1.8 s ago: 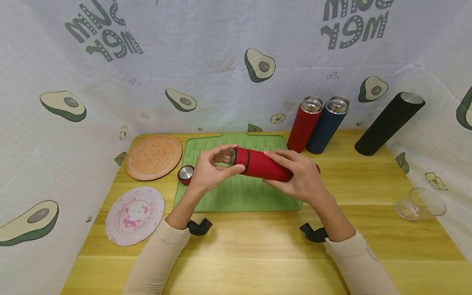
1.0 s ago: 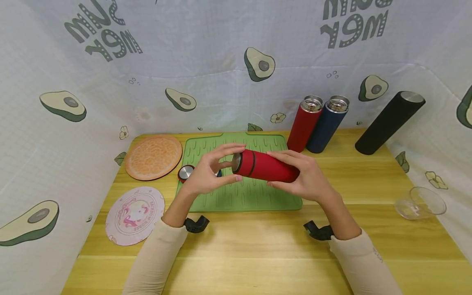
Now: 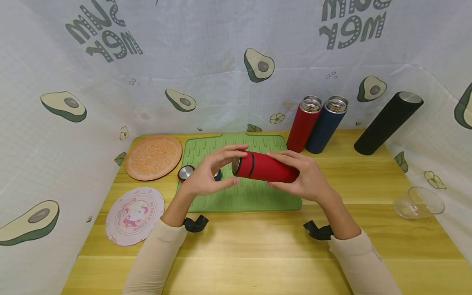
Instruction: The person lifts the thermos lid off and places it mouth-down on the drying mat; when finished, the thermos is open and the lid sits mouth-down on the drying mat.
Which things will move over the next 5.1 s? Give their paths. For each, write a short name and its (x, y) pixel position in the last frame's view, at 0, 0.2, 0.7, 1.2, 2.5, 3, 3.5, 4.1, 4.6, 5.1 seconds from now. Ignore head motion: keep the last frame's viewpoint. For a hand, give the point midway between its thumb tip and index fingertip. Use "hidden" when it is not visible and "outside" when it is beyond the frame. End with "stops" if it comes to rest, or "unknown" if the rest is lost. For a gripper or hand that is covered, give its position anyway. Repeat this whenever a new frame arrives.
red thermos body: (280, 170) (280, 170) (280, 168) (283, 169) (281, 170) (281, 170) (283, 169) (281, 168) (286, 160) (328, 141)
red thermos lid: (243, 165) (243, 165) (243, 162) (247, 165) (244, 165) (243, 163) (244, 162) (242, 161) (238, 156) (234, 159)
left hand: (251, 168) (250, 166) (250, 157) (253, 169) (251, 168) (251, 160) (253, 163) (252, 159) (247, 153) (246, 157)
right hand: (277, 171) (278, 171) (277, 170) (281, 172) (279, 173) (279, 172) (281, 171) (280, 169) (293, 160) (338, 133)

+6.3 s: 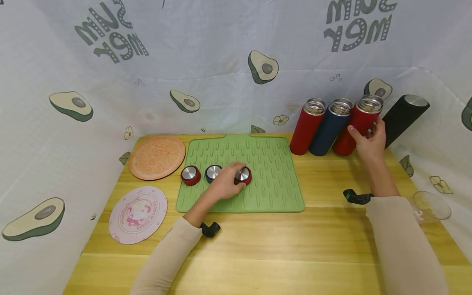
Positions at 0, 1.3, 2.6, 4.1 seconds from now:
black thermos body: (395, 125) (395, 125) (391, 132) (332, 161)
black thermos lid: (414, 105) (414, 105) (414, 106) (324, 129)
left hand: (255, 174) (255, 173) (267, 166) (279, 162)
right hand: (372, 118) (379, 124) (408, 120) (333, 147)

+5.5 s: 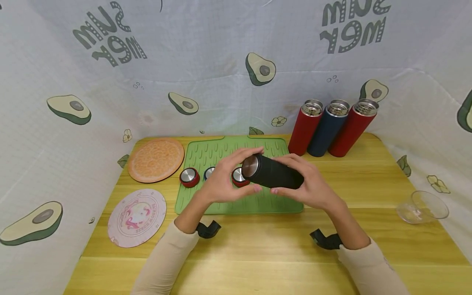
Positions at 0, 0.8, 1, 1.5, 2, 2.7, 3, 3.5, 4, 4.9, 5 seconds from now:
black thermos body: (282, 175) (282, 176) (282, 174) (284, 171) (287, 168) (290, 172) stops
black thermos lid: (254, 167) (250, 167) (251, 166) (252, 162) (253, 158) (254, 166) stops
left hand: (271, 169) (264, 167) (265, 167) (264, 161) (261, 156) (264, 170) (263, 170) (262, 165) (259, 156) (261, 166) (261, 164)

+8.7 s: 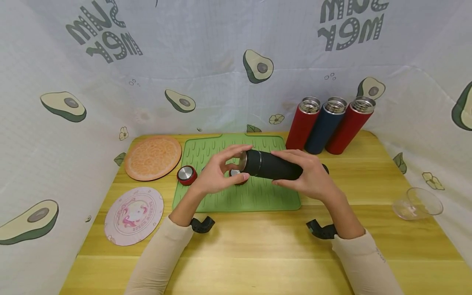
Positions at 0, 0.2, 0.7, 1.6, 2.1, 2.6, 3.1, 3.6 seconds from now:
black thermos body: (288, 168) (288, 167) (289, 167) (288, 168) (294, 165) (333, 144) (383, 129) (378, 130)
black thermos lid: (250, 162) (250, 161) (251, 162) (250, 163) (250, 158) (253, 162) (262, 167) (264, 172)
left hand: (259, 162) (258, 160) (259, 165) (261, 161) (259, 156) (267, 161) (276, 166) (278, 171)
right hand: (282, 169) (282, 169) (283, 169) (283, 170) (291, 166) (339, 142) (400, 121) (397, 120)

